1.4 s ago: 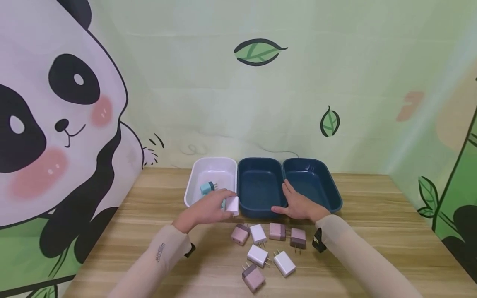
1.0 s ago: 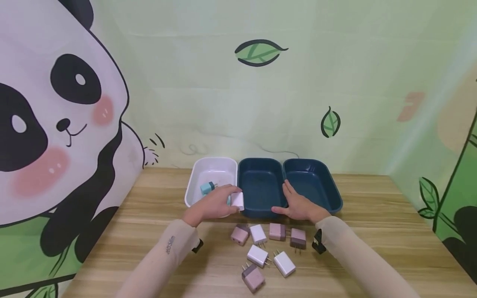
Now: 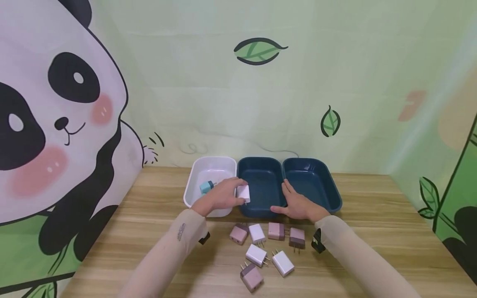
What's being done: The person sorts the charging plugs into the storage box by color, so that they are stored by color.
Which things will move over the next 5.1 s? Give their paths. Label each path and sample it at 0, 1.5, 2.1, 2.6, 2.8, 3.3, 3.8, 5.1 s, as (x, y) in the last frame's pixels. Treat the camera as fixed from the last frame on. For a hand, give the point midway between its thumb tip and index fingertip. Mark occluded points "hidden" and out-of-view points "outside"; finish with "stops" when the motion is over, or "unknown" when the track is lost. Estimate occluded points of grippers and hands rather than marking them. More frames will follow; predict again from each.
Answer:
white charging plug: (243, 193) (251, 185) (248, 184) (248, 183) (247, 183) (246, 191) stops
left hand: (243, 189) (250, 182) (247, 180) (247, 179) (247, 179) (246, 180) (247, 195) (255, 241)

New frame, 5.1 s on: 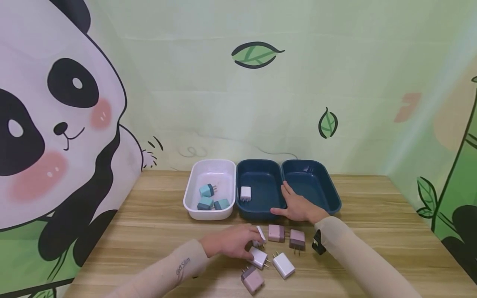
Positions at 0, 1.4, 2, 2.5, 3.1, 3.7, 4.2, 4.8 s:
white charging plug: (258, 257) (257, 257) (257, 252) (253, 242) (249, 229) (246, 218) (244, 207) (245, 202)
left hand: (255, 243) (253, 249) (256, 244) (251, 235) (248, 224) (246, 213) (244, 203) (245, 198)

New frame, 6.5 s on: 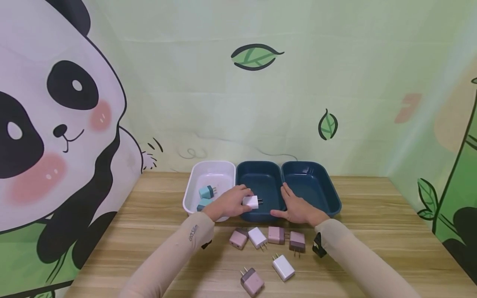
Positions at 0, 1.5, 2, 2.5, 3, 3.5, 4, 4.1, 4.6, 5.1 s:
left hand: (250, 198) (248, 198) (245, 207) (252, 219) (254, 229) (255, 229) (256, 230) stops

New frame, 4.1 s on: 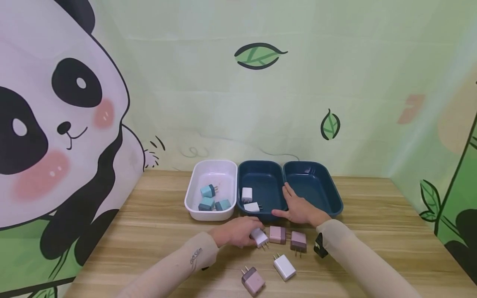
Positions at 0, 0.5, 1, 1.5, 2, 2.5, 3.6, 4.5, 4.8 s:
white charging plug: (259, 237) (259, 237) (259, 238) (260, 239) (262, 241) (262, 240) (255, 225) (249, 202) (250, 199)
left hand: (257, 230) (257, 231) (258, 233) (258, 234) (261, 234) (261, 234) (255, 221) (249, 199) (250, 195)

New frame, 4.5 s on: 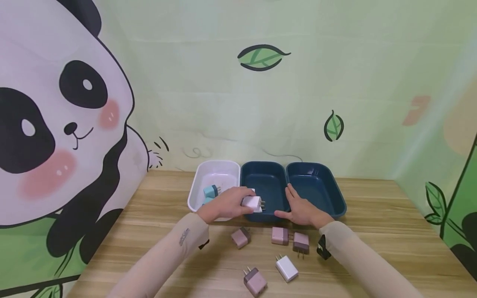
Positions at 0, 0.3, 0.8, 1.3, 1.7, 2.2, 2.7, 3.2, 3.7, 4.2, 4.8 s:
white charging plug: (252, 203) (253, 199) (255, 197) (258, 194) (261, 192) (263, 192) (265, 192) (263, 193) (268, 196) stops
left hand: (252, 200) (252, 196) (254, 194) (257, 190) (260, 189) (261, 190) (263, 189) (261, 190) (259, 186) (259, 197) (267, 223)

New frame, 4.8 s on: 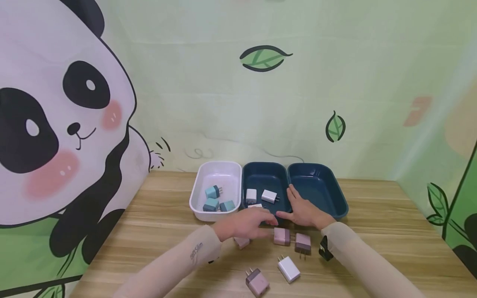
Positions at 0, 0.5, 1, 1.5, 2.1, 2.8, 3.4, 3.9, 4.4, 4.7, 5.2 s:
white charging plug: (289, 269) (289, 269) (289, 269) (289, 269) (289, 270) (286, 261) (274, 249) (265, 231) (263, 211) (261, 201) (262, 195)
left hand: (269, 224) (279, 247) (283, 256) (282, 260) (283, 261) (281, 255) (271, 243) (263, 226) (261, 208) (259, 199) (261, 193)

